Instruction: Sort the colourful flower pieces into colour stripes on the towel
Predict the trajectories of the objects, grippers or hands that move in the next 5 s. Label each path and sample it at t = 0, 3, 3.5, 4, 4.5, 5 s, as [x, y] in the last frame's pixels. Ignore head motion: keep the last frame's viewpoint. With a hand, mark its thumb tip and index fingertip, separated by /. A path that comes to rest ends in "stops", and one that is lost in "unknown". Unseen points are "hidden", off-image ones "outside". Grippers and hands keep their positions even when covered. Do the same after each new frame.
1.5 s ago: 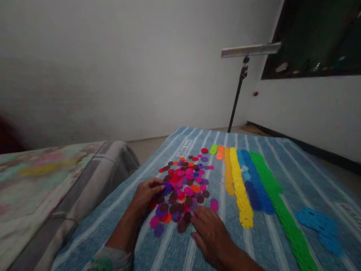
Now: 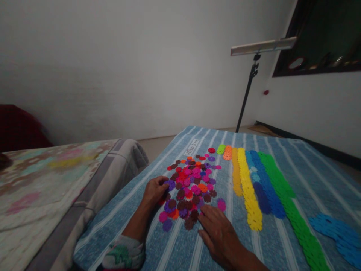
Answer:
purple flower piece: [170, 184] [213, 153] stops
left hand: [168, 185]/[170, 182] [211, 159]/[212, 155] [212, 159]/[212, 156] [213, 156]/[212, 155] [206, 165]/[206, 165] [207, 161]/[206, 161]

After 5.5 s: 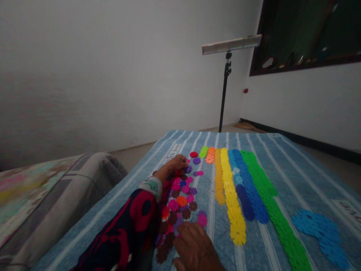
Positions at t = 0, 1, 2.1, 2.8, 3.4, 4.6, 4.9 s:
left hand: [188, 168]/[185, 168] [196, 157]/[195, 158] [165, 202]/[167, 202] [156, 210]/[161, 208] [143, 207]/[147, 207] [144, 244]/[146, 233] [144, 244]/[146, 231]
right hand: [168, 268]/[172, 247] [164, 265]/[172, 244] [183, 260]/[173, 253] [184, 259]/[175, 256] [185, 260]/[177, 254] [188, 246]/[187, 246] [187, 245]/[187, 247]

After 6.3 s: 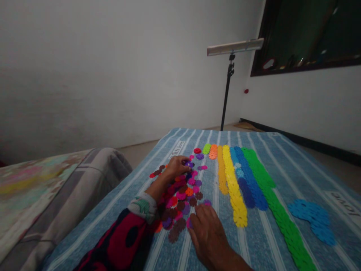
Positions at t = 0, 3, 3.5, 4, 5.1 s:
purple flower piece: [190, 164] [200, 156] stops

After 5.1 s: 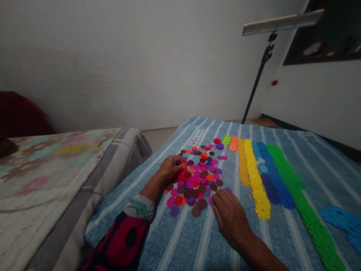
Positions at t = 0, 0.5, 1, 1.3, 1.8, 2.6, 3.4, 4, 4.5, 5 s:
dark blue flower piece: hidden hidden [189, 177] [193, 168] hidden hidden hidden hidden hidden hidden
left hand: [182, 167]/[183, 167] [184, 192]/[187, 186] [190, 176]/[185, 181] [197, 168]/[193, 172] unknown
right hand: [215, 203]/[211, 203] [216, 204]/[211, 202] [215, 204]/[211, 204] [213, 200]/[212, 203] [211, 203]/[206, 193] [213, 197]/[212, 199] [219, 197]/[218, 191] [209, 178]/[207, 176] [209, 165]/[210, 163] [209, 167]/[208, 160]

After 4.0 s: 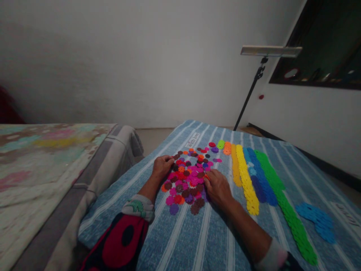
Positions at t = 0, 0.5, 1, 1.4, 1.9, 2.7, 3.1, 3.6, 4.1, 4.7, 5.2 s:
dark blue flower piece: hidden hidden [204, 165] [205, 163] [208, 160] [266, 179] [262, 191] hidden hidden hidden hidden
right hand: [206, 179]/[204, 177] [205, 167]/[206, 165] [205, 169]/[204, 162] [209, 165]/[203, 161] [208, 161]/[208, 161] [269, 179]/[265, 180] [265, 192]/[261, 195] [248, 187]/[246, 194] [218, 167]/[216, 163] [214, 165]/[216, 164] [216, 166]/[217, 167]

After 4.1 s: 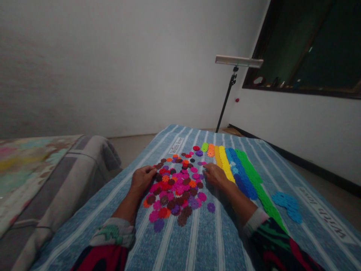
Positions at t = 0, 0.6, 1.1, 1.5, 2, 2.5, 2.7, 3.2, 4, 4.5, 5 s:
magenta flower piece: hidden hidden hidden hidden [197, 171] [195, 170] [194, 169] [193, 169] [208, 160] [211, 157] [210, 157]
right hand: [204, 172]/[202, 169] [200, 170]/[202, 169] [202, 172]/[203, 172] [199, 169]/[201, 171] [197, 172]/[197, 172] [195, 172]/[196, 171] [193, 171]/[196, 171] [194, 172]/[194, 171] [207, 161]/[207, 160] [210, 156]/[212, 156] [209, 156]/[212, 155]

